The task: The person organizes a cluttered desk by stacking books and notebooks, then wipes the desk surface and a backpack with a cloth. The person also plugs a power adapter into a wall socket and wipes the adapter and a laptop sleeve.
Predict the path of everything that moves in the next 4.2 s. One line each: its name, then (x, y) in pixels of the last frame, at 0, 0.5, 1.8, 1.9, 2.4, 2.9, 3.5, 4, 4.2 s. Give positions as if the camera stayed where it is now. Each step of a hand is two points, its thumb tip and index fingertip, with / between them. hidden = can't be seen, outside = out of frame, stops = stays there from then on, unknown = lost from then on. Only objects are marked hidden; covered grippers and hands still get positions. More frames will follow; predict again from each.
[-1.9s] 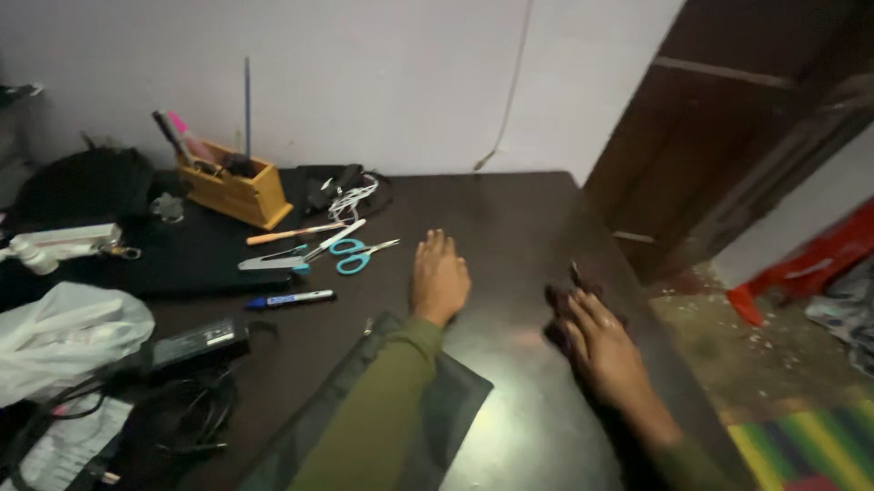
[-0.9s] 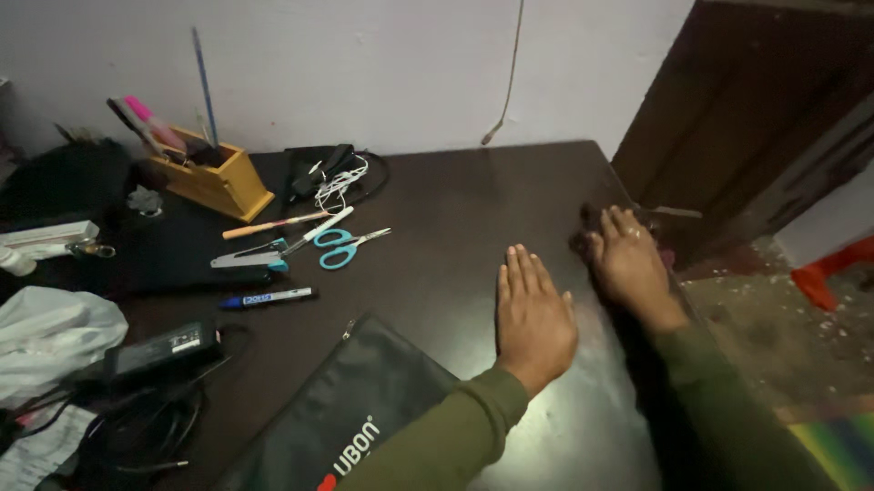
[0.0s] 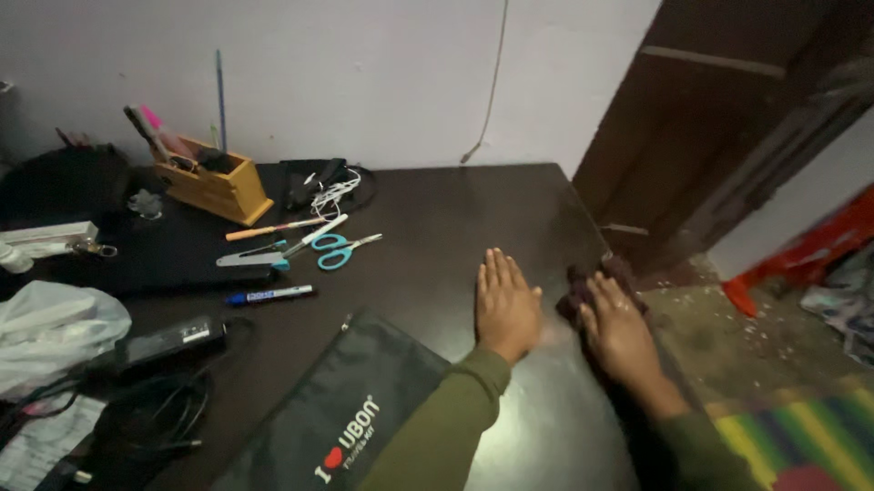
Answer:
dark maroon cloth: (597, 293) (553, 396) (510, 235) (506, 239) (506, 291) (483, 304) (505, 236) (502, 269) (486, 307)
left hand: (537, 290)/(506, 256) (492, 317)/(483, 288) (437, 304)/(442, 275) (436, 304)/(440, 271) (409, 324)/(400, 292) (417, 349)/(410, 310) (412, 346)/(407, 310) (417, 342)/(413, 312) (402, 342)/(407, 327)
right hand: (583, 308)/(594, 281) (528, 421)/(541, 375) (487, 238)/(499, 220) (484, 246)/(497, 227) (481, 303)/(497, 278) (464, 311)/(473, 288) (484, 240)/(495, 222) (480, 287)/(489, 261) (464, 325)/(472, 295)

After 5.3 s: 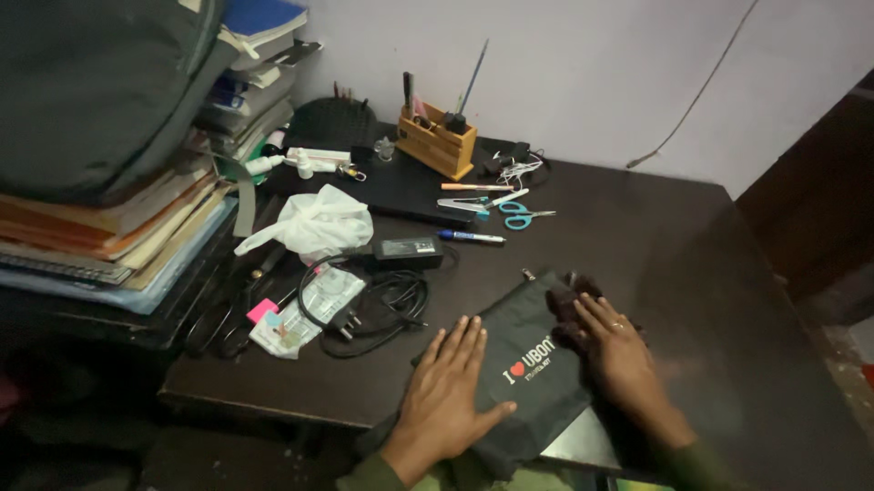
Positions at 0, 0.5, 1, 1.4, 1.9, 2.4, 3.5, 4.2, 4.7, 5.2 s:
dark maroon cloth: (579, 308) (578, 325) (522, 334) (484, 330) (614, 306) (644, 317) (601, 300) (618, 319) (574, 326) (573, 335)
dark UBON zip pouch: (512, 371) (512, 371) (512, 371) (512, 371) (516, 372) (584, 235) (568, 374) stops
left hand: (511, 405)/(476, 326) (504, 404)/(474, 328) (440, 379)/(455, 315) (438, 379)/(454, 316) (473, 363)/(466, 317) (539, 287)/(553, 270) (533, 352)/(505, 305) (491, 351)/(488, 298) (481, 343)/(469, 300) (392, 347)/(383, 232)
right hand: (574, 334)/(569, 300) (578, 359)/(569, 320) (535, 359)/(523, 325) (492, 384)/(480, 339) (626, 324)/(633, 301) (676, 326)/(688, 309) (606, 334)/(598, 298) (605, 343)/(596, 304) (585, 362)/(571, 322) (578, 371)/(566, 334)

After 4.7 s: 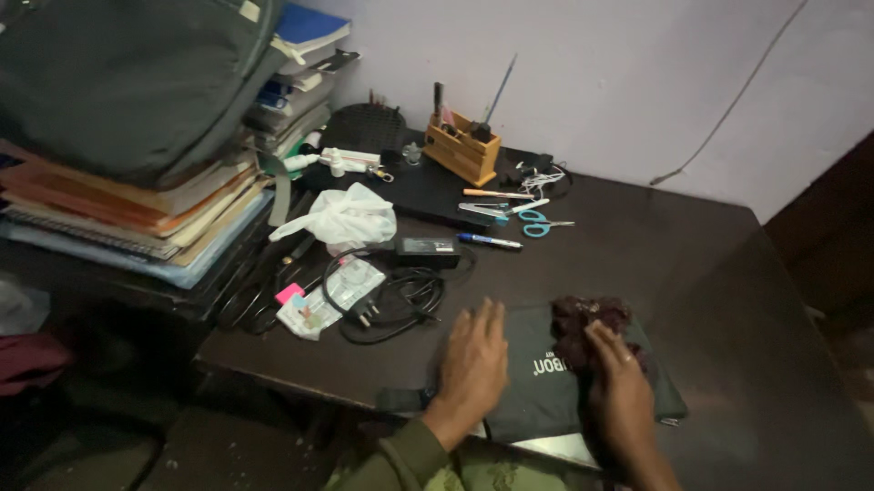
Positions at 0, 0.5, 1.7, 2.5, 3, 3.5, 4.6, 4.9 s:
dark maroon cloth: (591, 331) (590, 339) (594, 337) (640, 353) (658, 358) (647, 347) (591, 316) (618, 319)
black power adapter with cable: (427, 251) (427, 251) (468, 222) (553, 305) (531, 274) (506, 262) (545, 312) (544, 313)
left hand: (499, 340)/(491, 298) (414, 338)/(413, 230) (433, 258)/(444, 200) (574, 346)/(556, 320) (526, 276)/(539, 280) (524, 277)/(487, 243) (552, 337)/(521, 291) (553, 340)/(522, 293)
right hand: (601, 367)/(589, 327) (593, 375)/(583, 338) (591, 372)/(585, 340) (661, 366)/(669, 342) (634, 356)/(631, 330) (647, 341)/(653, 327) (596, 349)/(592, 323) (643, 331)/(645, 318)

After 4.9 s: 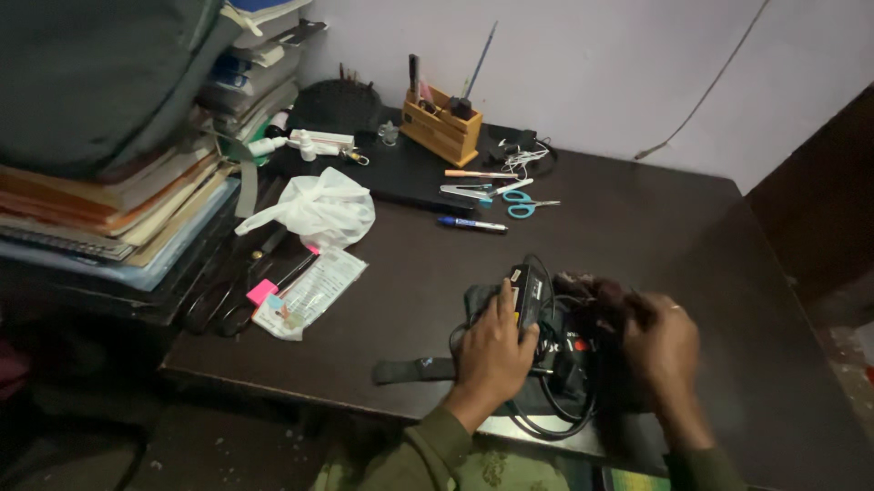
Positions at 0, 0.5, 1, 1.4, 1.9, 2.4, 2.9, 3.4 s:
dark maroon cloth: (601, 303) (576, 283) (539, 273) (584, 281) (560, 306) (562, 289) (593, 328) (587, 327)
black power adapter with cable: (526, 300) (529, 306) (525, 313) (524, 299) (497, 281) (497, 279) stops
left hand: (537, 328)/(503, 280) (540, 343)/(499, 278) (534, 349)/(499, 280) (535, 327)/(502, 278) (481, 293)/(486, 274) (470, 286)/(482, 273) stops
right hand: (625, 314)/(628, 300) (579, 282)/(580, 262) (538, 284)/(530, 265) (578, 287)/(582, 268) (563, 324)/(563, 297) (574, 294)/(572, 277) (615, 366)/(612, 337) (600, 366)/(589, 332)

